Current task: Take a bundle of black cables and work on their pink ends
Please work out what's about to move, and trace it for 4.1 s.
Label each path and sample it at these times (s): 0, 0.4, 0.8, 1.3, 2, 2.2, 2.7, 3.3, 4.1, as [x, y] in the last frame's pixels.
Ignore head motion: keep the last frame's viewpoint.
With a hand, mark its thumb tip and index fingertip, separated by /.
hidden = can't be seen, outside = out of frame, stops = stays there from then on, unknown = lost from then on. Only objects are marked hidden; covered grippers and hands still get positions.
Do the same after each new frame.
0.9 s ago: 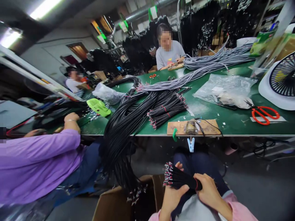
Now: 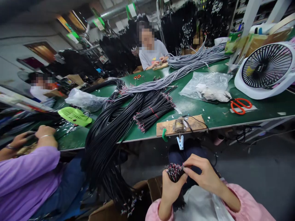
bundle of short black cables with pink ends: [176, 180] [175, 178] [173, 179] [172, 174] [174, 170] [174, 169] [173, 166] [172, 165] [172, 163]
left hand: [184, 172]/[175, 169] [185, 170]/[178, 169] [183, 171]/[177, 170] [182, 165]/[179, 169] [184, 163]/[182, 165] [183, 163]/[182, 165] [182, 160]/[180, 163] stops
right hand: [186, 168]/[183, 169] [187, 160]/[185, 165] [185, 166]/[183, 169] [184, 166]/[182, 166] [185, 159]/[183, 163] [185, 160]/[183, 161] [186, 155]/[184, 157] [184, 157]/[183, 159] [184, 151]/[184, 155]

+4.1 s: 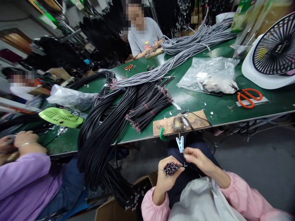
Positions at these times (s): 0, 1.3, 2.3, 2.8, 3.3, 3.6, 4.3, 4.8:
bundle of short black cables with pink ends: [172, 170] [170, 160] [173, 175] [175, 179] [176, 180] [175, 180] [171, 168] [171, 160]
left hand: [184, 168]/[182, 168] [181, 155]/[180, 158] [181, 166]/[181, 171] [186, 171]/[182, 175] [188, 173]/[181, 173] [186, 174]/[181, 171] [184, 164]/[182, 165] [182, 156]/[180, 156]
right hand: [185, 156]/[185, 159] [187, 141]/[181, 149] [185, 172]/[183, 171] [184, 170]/[185, 170] [185, 170]/[183, 168] [185, 167]/[186, 170] [184, 146]/[185, 151] [180, 138]/[178, 145]

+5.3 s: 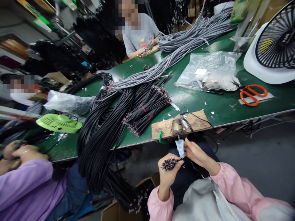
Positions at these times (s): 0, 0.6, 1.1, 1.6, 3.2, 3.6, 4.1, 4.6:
bundle of short black cables with pink ends: [171, 165] [173, 175] [175, 180] [173, 179] [175, 171] [173, 176] [169, 172] [171, 169]
left hand: [182, 160]/[181, 161] [184, 171]/[183, 173] [184, 175]/[181, 175] [183, 172]/[180, 174] [187, 174]/[177, 166] [186, 173]/[184, 174] [179, 164]/[177, 166] [182, 162]/[180, 164]
right hand: [185, 139]/[180, 151] [183, 168]/[182, 169] [185, 167]/[186, 171] [185, 169]/[185, 172] unknown

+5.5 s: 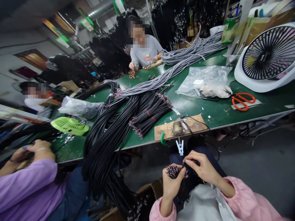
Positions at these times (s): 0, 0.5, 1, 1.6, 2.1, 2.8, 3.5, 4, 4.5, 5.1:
bundle of short black cables with pink ends: [175, 173] [175, 174] [175, 174] [175, 172] [172, 170] [171, 163] [175, 169] [176, 174] stops
left hand: [184, 168]/[183, 170] [185, 168]/[183, 171] [186, 168]/[184, 170] [184, 166]/[184, 168] [185, 165]/[183, 167] [182, 158]/[180, 160] [185, 166]/[183, 169] [185, 169]/[181, 170] [181, 169]/[179, 171] [182, 170]/[180, 169]
right hand: [186, 161]/[184, 164] [187, 164]/[187, 168] [187, 163]/[186, 168] [185, 162]/[186, 167] [183, 151]/[184, 156] [180, 141]/[178, 149] [183, 165]/[183, 164] [184, 162]/[185, 167] [184, 165]/[186, 170] [184, 163]/[184, 167]

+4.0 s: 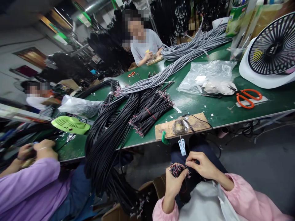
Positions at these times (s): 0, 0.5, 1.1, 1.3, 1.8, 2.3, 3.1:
bundle of short black cables with pink ends: [178, 174] [176, 176] [177, 175] [176, 175] [174, 172] [173, 173] [172, 175]

